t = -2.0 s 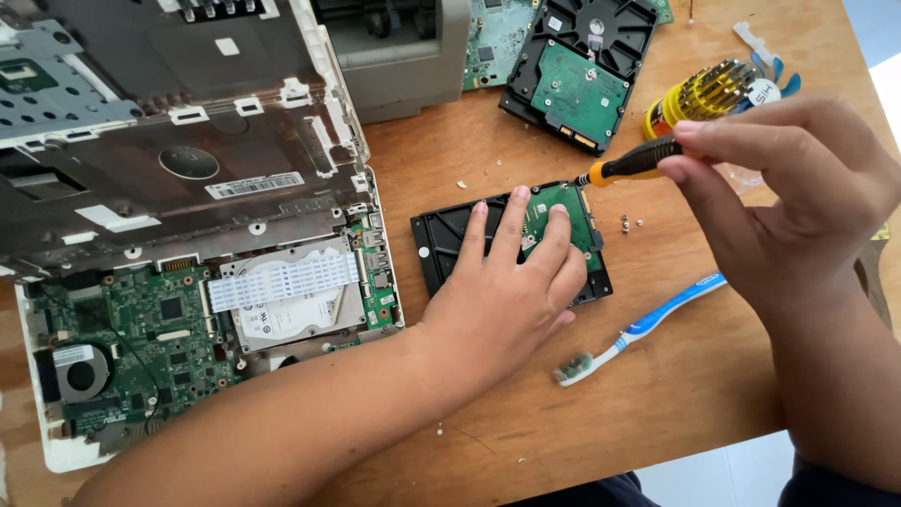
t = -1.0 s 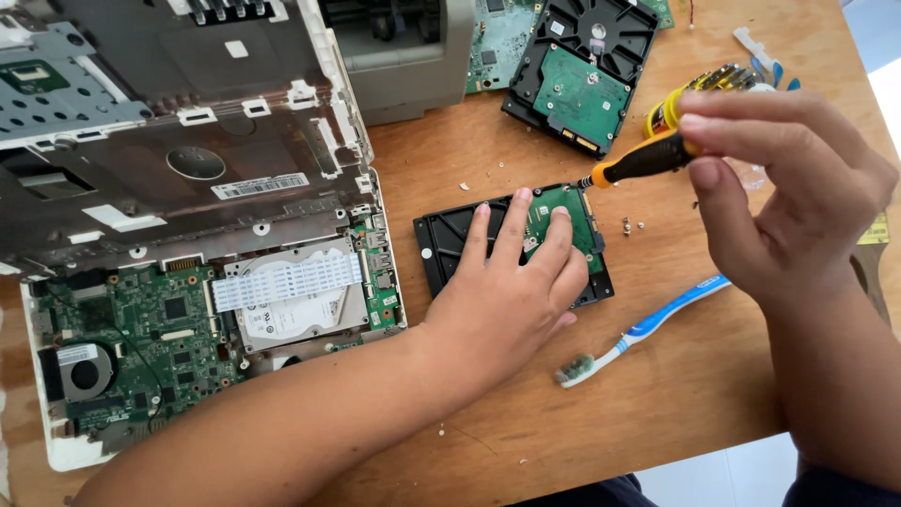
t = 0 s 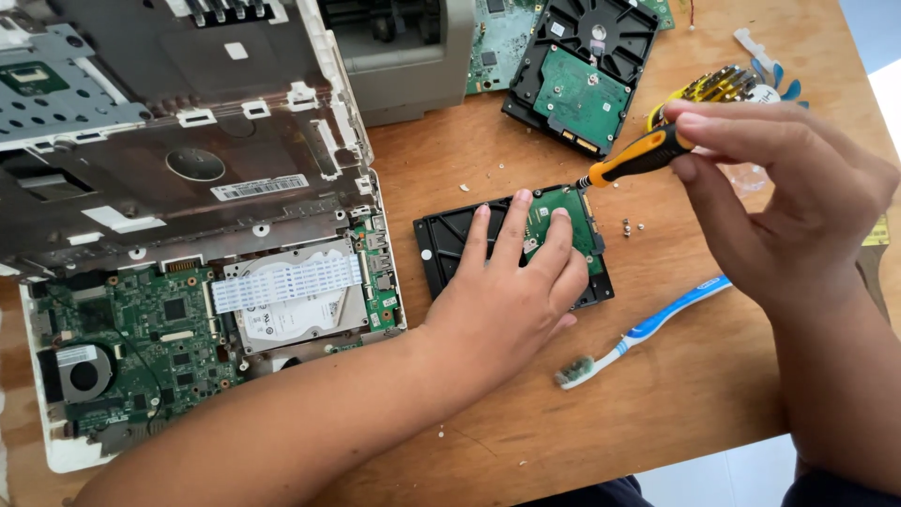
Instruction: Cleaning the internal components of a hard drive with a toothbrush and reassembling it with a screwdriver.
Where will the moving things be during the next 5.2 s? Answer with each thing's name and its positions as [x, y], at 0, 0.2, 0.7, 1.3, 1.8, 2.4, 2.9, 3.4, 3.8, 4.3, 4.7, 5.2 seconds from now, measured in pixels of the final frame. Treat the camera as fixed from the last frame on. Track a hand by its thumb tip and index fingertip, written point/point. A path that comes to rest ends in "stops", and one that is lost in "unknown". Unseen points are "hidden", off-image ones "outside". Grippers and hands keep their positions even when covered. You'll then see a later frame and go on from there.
black and orange screwdriver: [638, 158] [640, 158] [629, 162] [636, 157] [688, 230] [677, 230] [675, 216] [619, 227] [554, 206] [548, 208] [550, 234] [547, 244]
black hard drive with green circuit board: [514, 256] [515, 257] [515, 258] [515, 259] [520, 262] [518, 263] [520, 264] [513, 266] [515, 266] [514, 267] [513, 287] [513, 304]
left hand: [570, 322]/[571, 253] [569, 322]/[573, 255] [569, 323]/[575, 254] [571, 323]/[574, 255] [566, 329]/[575, 262] [557, 304]/[568, 264] [557, 305]/[567, 268] [551, 302]/[563, 265] [553, 305]/[563, 262] [553, 308]/[562, 263] [555, 328]/[563, 281] [555, 350]/[562, 301]
right hand: [684, 143]/[694, 127] [667, 147]/[693, 124] [636, 169]/[675, 140] [627, 164]/[673, 131] [660, 243]/[655, 241] [650, 234]/[656, 237] [661, 229]/[666, 230] [570, 223]/[565, 226] [523, 219]/[521, 220] [522, 215]/[524, 216] [528, 235]/[528, 232] [519, 248]/[527, 246]

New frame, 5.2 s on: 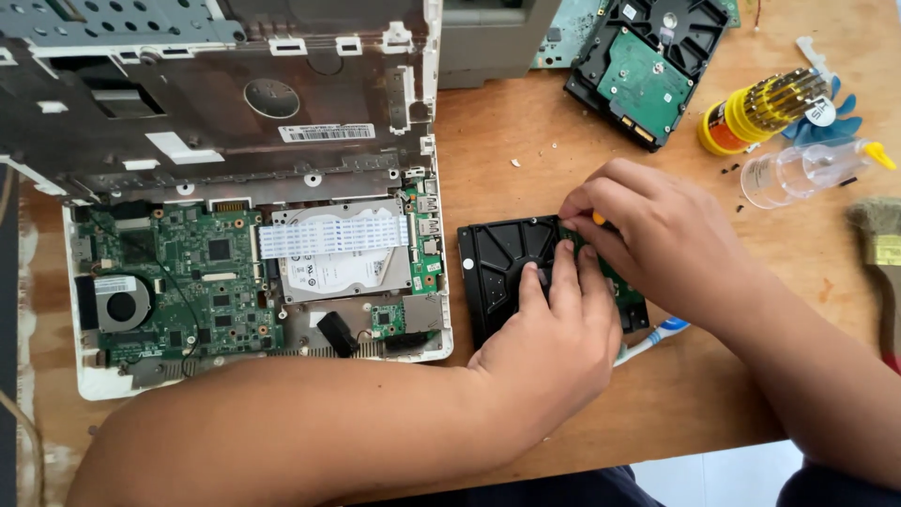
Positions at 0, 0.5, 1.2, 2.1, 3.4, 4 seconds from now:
black and orange screwdriver: [600, 218] [630, 210] [690, 193] [636, 199] [635, 204] [632, 209]
right hand: [569, 219]/[577, 218] [577, 234]/[567, 226] [672, 194]/[641, 145] [627, 206]/[645, 149] [625, 212]/[641, 157] [618, 215]/[635, 162]

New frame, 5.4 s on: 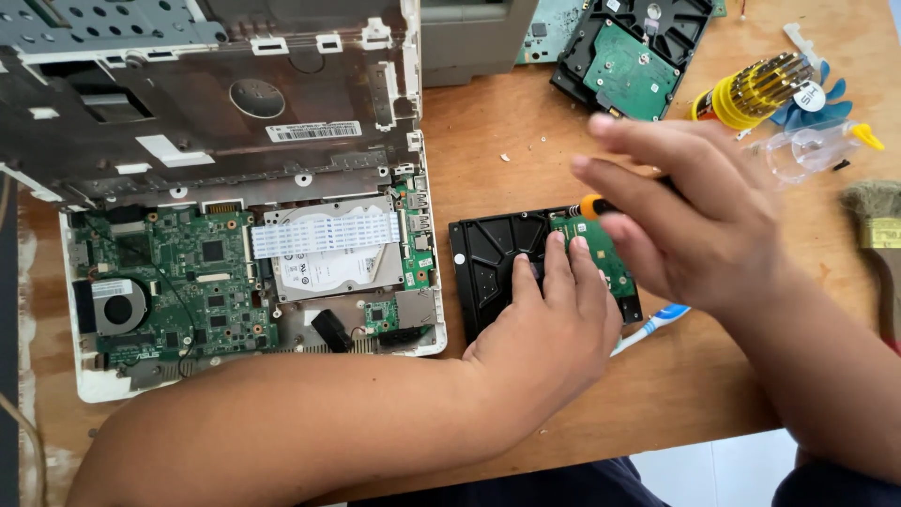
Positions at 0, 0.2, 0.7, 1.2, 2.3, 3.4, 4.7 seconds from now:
black and orange screwdriver: [602, 206] [601, 201] [633, 186] [720, 146] [581, 202] [606, 149] [609, 198]
left hand: [582, 308]/[594, 274] [577, 308]/[592, 272] [581, 309]/[595, 272] [553, 212]/[558, 209] [521, 218]/[528, 215] [525, 208]/[530, 205] [533, 202]/[541, 204]
right hand: [615, 232]/[578, 163] [622, 161]/[587, 149] [614, 199]/[631, 134] [711, 113]/[702, 55] [552, 219]/[560, 211] [598, 159]/[601, 96] [597, 200]/[606, 174]

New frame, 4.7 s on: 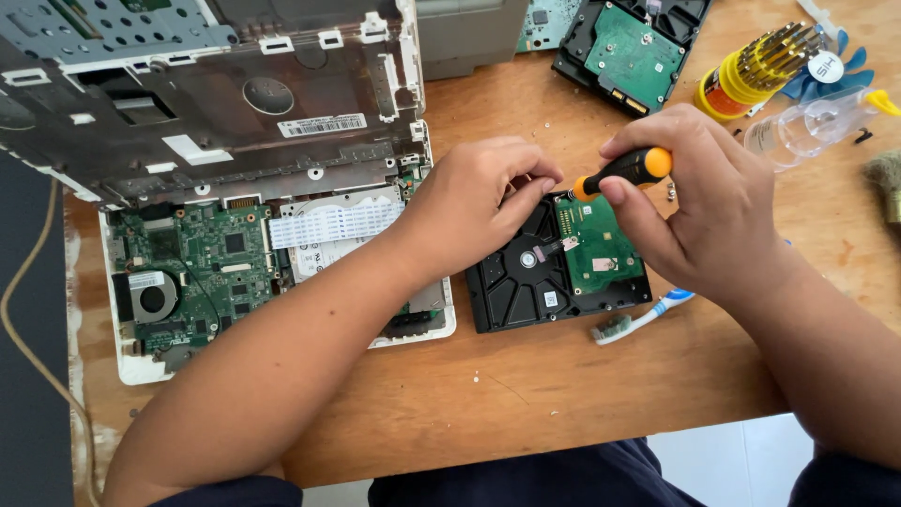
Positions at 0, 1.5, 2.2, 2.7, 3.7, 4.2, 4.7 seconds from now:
black and orange screwdriver: [621, 173] [609, 167] [627, 188] [618, 180] [625, 185] [661, 144] hidden
left hand: [548, 184]/[556, 186] [636, 233]/[630, 110] [637, 207]/[624, 171] [620, 210]/[632, 174] [615, 210]/[622, 169] [609, 187]/[624, 108] [553, 180]/[578, 169]
right hand: [609, 175]/[618, 151] [646, 150]/[643, 144] [617, 203]/[653, 161] [655, 178]/[636, 167] [618, 218]/[634, 156] [695, 161]/[689, 107] [699, 164]/[705, 180]

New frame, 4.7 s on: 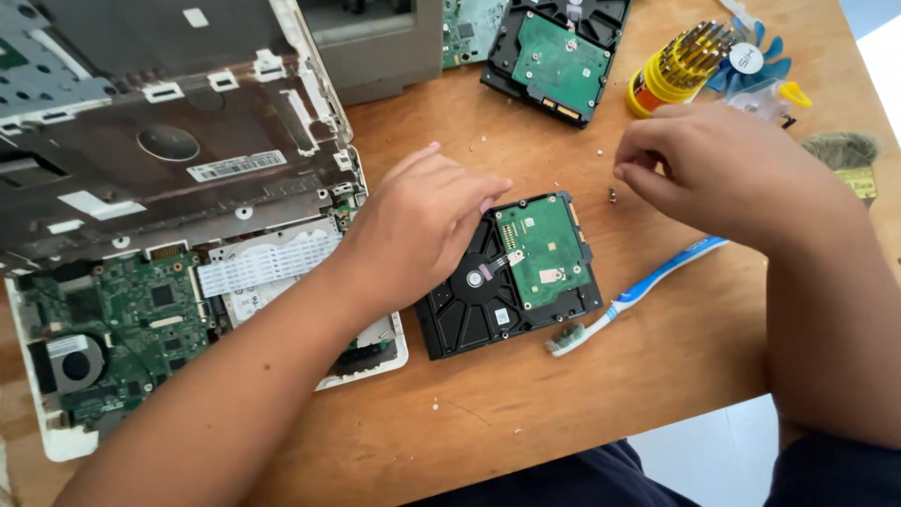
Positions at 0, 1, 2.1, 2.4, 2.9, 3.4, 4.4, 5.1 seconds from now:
black and orange screwdriver: hidden hidden [552, 229] [552, 237] [550, 208] [531, 247] [529, 246] [535, 240]
left hand: [480, 204]/[505, 191] [481, 208]/[496, 195] [485, 222]/[488, 213] [487, 220]/[487, 212] [480, 210]/[490, 205] [484, 210]/[491, 206] [473, 209]/[483, 162] [552, 267]/[497, 164]
right hand: [625, 172]/[634, 186] [558, 255]/[554, 261] [542, 263]/[527, 266] [525, 264]/[520, 263] [562, 208]/[559, 145] [522, 248]/[513, 217] [511, 253]/[515, 219] [536, 256]/[562, 203]

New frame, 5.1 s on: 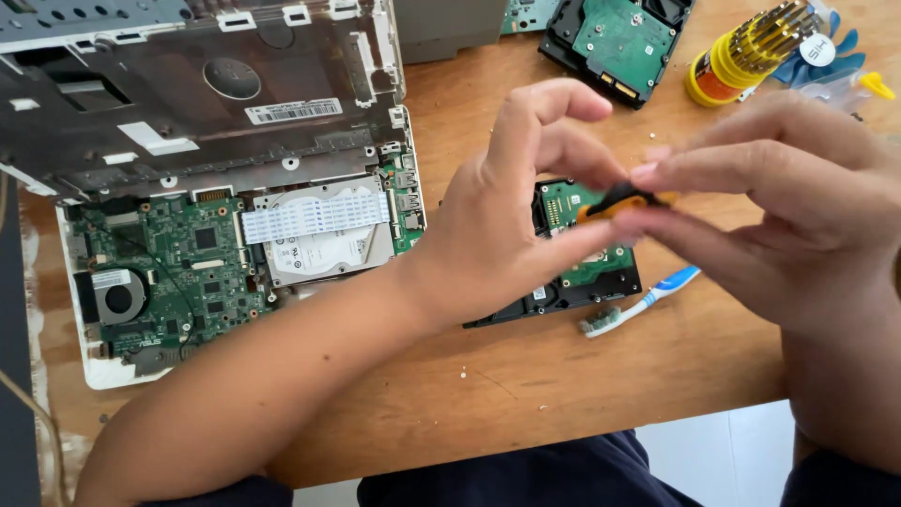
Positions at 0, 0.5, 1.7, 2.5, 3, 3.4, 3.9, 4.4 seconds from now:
black and orange screwdriver: [619, 204] [615, 201] [619, 210] [619, 225] [613, 220] [622, 215] [630, 195] [791, 107]
left hand: [639, 233]/[596, 118] [629, 236]/[619, 113] [638, 258]/[634, 129] [629, 246]/[639, 142] [630, 238]/[636, 102] [630, 231]/[636, 93] [612, 218]/[631, 96] [604, 259]/[600, 117]
right hand: [612, 223]/[652, 168] [646, 201]/[633, 179] [609, 233]/[655, 176] [603, 257]/[640, 204] [642, 237]/[626, 207] [644, 239]/[641, 196] [617, 214]/[635, 166] [779, 135]/[743, 76]

